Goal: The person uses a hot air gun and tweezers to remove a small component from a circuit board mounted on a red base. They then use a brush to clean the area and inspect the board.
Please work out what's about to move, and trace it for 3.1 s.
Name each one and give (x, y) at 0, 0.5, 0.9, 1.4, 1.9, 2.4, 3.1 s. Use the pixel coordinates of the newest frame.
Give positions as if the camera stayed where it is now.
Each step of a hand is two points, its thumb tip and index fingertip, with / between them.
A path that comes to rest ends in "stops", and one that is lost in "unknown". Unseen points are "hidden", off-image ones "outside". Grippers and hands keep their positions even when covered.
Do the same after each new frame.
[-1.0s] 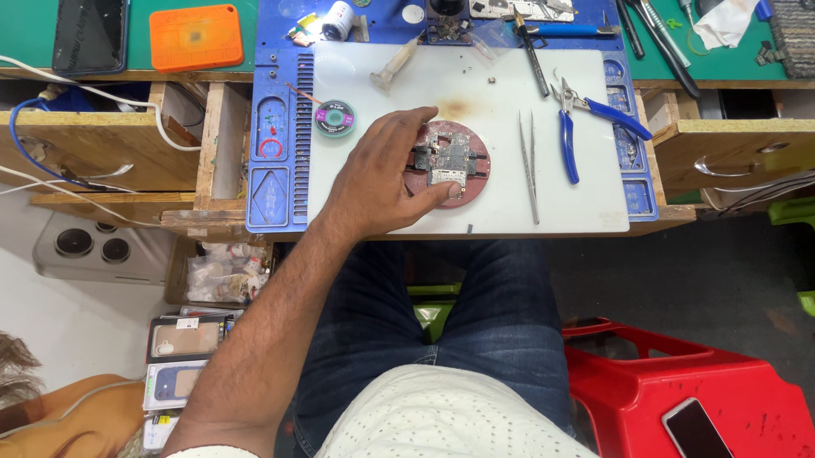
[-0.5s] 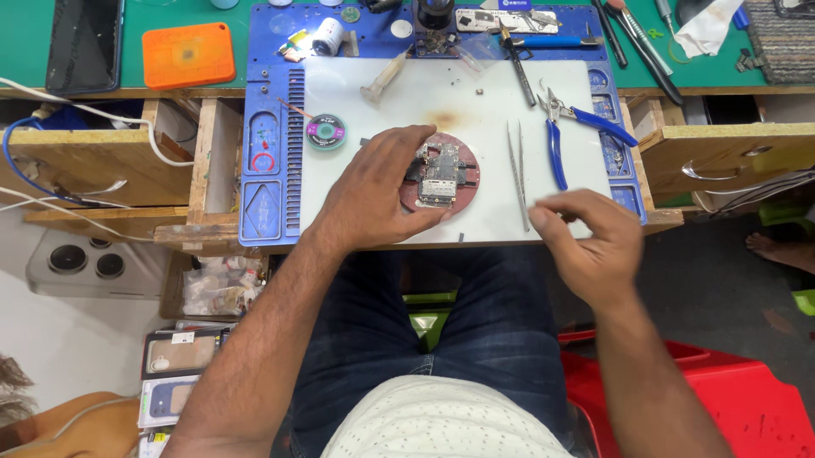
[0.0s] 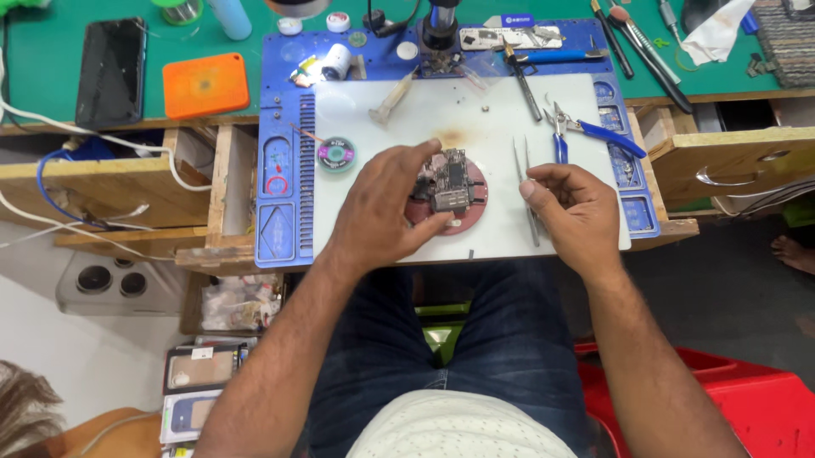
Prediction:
small phone circuit board: (448, 179) (443, 162) (444, 164) stops
left hand: (443, 219)/(431, 141) (436, 201)/(426, 115) (437, 204)/(421, 119) (435, 205)/(429, 125) stops
right hand: (524, 187)/(527, 174) (453, 203)/(460, 123) (453, 202)/(462, 129) (453, 205)/(465, 131) (450, 209)/(464, 134) stops

